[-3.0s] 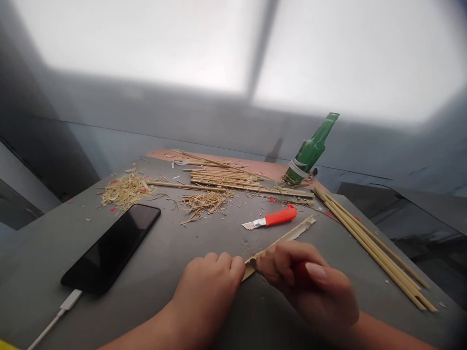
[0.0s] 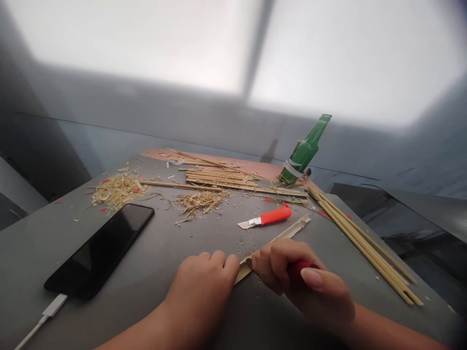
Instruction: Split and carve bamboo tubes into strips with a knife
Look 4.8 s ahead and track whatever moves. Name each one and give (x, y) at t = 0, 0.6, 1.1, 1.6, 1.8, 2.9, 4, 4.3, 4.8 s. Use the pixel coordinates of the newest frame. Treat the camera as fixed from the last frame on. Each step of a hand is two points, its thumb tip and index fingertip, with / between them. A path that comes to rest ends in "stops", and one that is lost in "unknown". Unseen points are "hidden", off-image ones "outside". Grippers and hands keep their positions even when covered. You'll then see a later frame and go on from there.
carving knife with dark red handle: (296, 273) (297, 286) (312, 288) (289, 256) (288, 254) (242, 228) (289, 264) (292, 269) (294, 273)
right hand: (302, 274)/(296, 290) (310, 306)/(298, 308) (310, 281)/(311, 302) (291, 251)/(291, 269) (287, 247)/(287, 265) (225, 209)/(239, 228) (296, 260)/(291, 278) (298, 262)/(293, 282) (303, 266)/(294, 285)

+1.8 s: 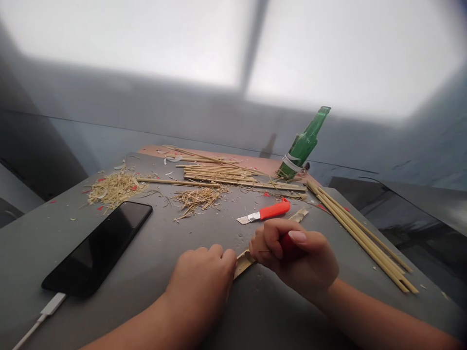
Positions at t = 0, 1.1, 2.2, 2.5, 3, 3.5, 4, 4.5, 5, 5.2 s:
carving knife with dark red handle: (287, 248) (241, 223) (289, 258) (291, 262) (294, 266) (302, 304) (320, 282) (296, 264) stops
right hand: (287, 241)/(287, 259) (223, 205)/(238, 223) (296, 253)/(291, 272) (297, 256)/(293, 276) (303, 259)/(294, 279) (315, 297)/(298, 305) (336, 275)/(310, 290) (306, 254)/(291, 271) stops

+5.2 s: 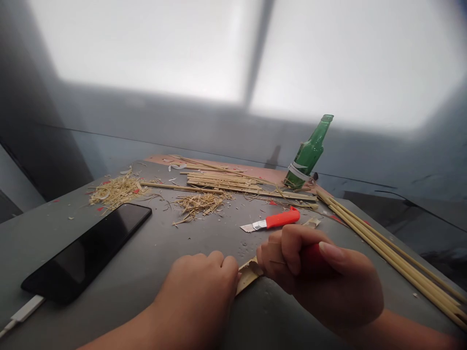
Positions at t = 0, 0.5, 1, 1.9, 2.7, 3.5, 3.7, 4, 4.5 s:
carving knife with dark red handle: (308, 262) (307, 262) (299, 261) (298, 266) (298, 259) (300, 250) (301, 258) (303, 262) (301, 264)
right hand: (321, 248)/(303, 274) (323, 252)/(304, 277) (303, 243)/(296, 271) (293, 256)/(297, 281) (306, 240)/(300, 272) (300, 222)/(299, 255) (304, 239)/(306, 272) (307, 245)/(305, 275) (301, 250)/(300, 277)

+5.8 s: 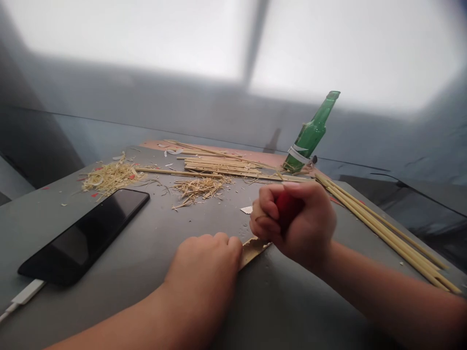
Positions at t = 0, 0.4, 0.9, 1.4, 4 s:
carving knife with dark red handle: (285, 212) (288, 221) (321, 253) (327, 269) hidden
right hand: (280, 185)/(282, 214) (282, 198)/(285, 227) (347, 244)/(322, 267) (393, 301)/(307, 284) unknown

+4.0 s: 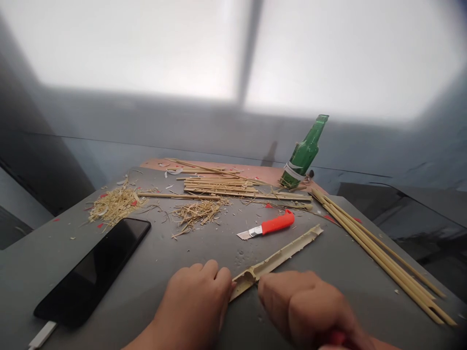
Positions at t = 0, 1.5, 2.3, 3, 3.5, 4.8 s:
carving knife with dark red handle: hidden (296, 288) (300, 296) (304, 274) (301, 291) (301, 287)
left hand: (223, 283)/(218, 297) (230, 296)/(238, 286) (230, 294)/(239, 284) (231, 297)/(242, 282) (229, 291)/(239, 292) (228, 287)/(239, 282)

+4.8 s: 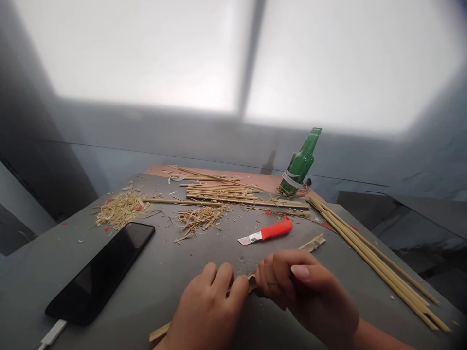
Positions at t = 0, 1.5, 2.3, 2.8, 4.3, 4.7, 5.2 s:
carving knife with dark red handle: (296, 283) (283, 267) (248, 240) (291, 270) (297, 274) (290, 276) (283, 280)
left hand: (229, 291)/(240, 286) (227, 287)/(236, 291) (228, 292)/(236, 291) (232, 302)/(241, 284) (227, 298)/(241, 287) stops
right hand: (290, 274)/(303, 306) (273, 254)/(280, 281) (236, 217)/(244, 236) (280, 262)/(287, 287) (292, 264)/(303, 295) (282, 268)/(295, 296) (273, 272)/(285, 296)

